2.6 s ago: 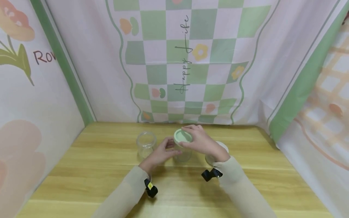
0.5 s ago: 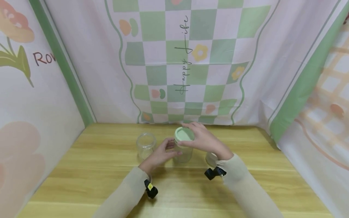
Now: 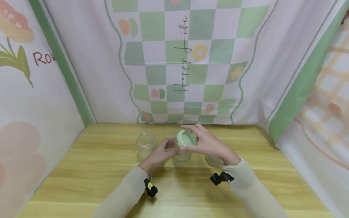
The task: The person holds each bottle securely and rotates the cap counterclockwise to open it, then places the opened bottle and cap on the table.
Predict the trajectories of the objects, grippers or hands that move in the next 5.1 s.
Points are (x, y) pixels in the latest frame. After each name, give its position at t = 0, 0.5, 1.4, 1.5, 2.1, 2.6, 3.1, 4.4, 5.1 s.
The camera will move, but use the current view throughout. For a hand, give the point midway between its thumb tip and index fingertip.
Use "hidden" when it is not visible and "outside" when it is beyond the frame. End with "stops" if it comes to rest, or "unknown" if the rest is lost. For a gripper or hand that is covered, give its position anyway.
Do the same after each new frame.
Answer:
light green jar lid: (187, 139) (185, 142) (187, 169) (185, 170) (184, 176) (185, 178) (189, 179) stops
left hand: (186, 144) (186, 144) (186, 145) (186, 145) (186, 145) (186, 145) (185, 145) (187, 135) (210, 139)
right hand: (189, 136) (190, 142) (197, 166) (196, 169) (193, 174) (193, 180) (192, 179) (209, 149) (225, 145)

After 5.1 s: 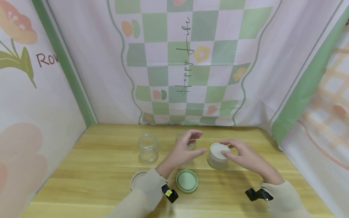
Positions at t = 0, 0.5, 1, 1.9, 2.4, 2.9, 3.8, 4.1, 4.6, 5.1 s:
left hand: (212, 141) (227, 149) (223, 151) (224, 156) stops

